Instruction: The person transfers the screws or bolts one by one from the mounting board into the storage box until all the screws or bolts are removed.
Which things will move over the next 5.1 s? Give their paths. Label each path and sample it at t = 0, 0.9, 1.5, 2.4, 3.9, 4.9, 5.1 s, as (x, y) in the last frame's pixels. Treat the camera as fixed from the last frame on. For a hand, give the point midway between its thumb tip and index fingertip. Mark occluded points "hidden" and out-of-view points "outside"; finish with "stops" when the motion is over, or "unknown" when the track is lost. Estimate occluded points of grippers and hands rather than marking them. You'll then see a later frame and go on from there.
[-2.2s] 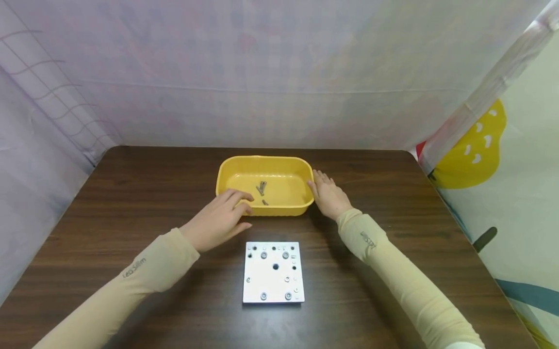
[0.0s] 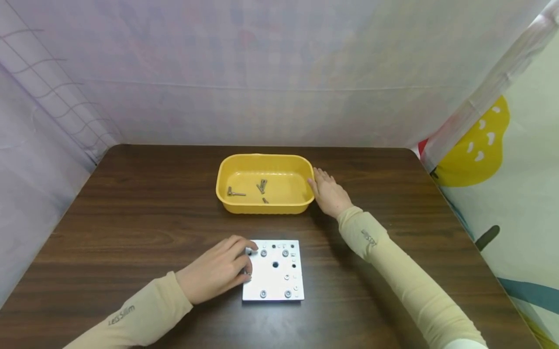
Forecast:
small metal screw: (247, 276) (245, 227) (244, 185) (236, 191) stops
left hand: (259, 272) (254, 223) (252, 185) (261, 177) (278, 220) (298, 264) (298, 270)

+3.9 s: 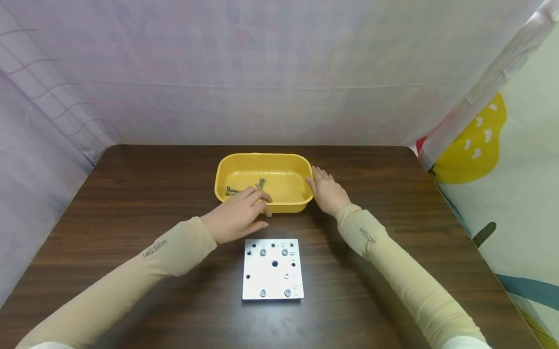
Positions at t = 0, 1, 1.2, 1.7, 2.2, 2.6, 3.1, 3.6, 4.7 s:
small metal screw: (286, 275) (286, 275) (286, 275) (287, 274) (287, 274) (287, 268) (276, 226) (262, 198) (251, 177)
left hand: (276, 219) (297, 262) (297, 268) (294, 272) (296, 270) (296, 263) (285, 224) (269, 197) (261, 174)

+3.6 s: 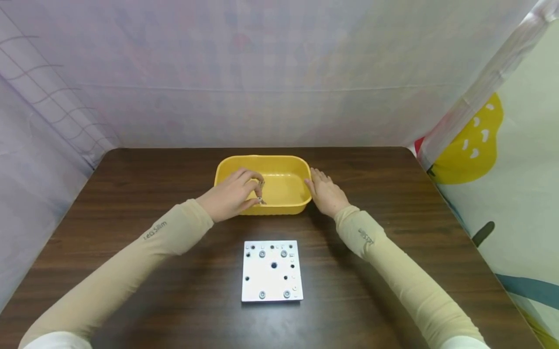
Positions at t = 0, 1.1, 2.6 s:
small metal screw: (260, 200) (250, 179) hidden
left hand: (267, 199) (259, 176) (271, 199)

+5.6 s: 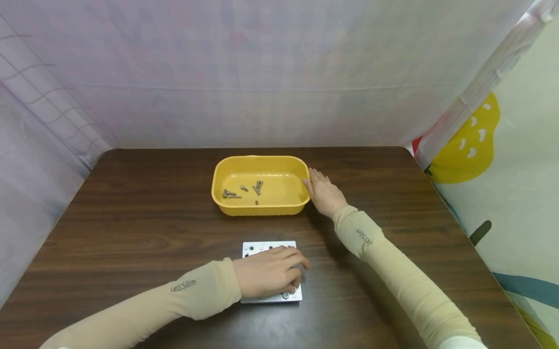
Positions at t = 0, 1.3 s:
small metal screw: (294, 286) (268, 184)
left hand: (303, 285) (277, 186)

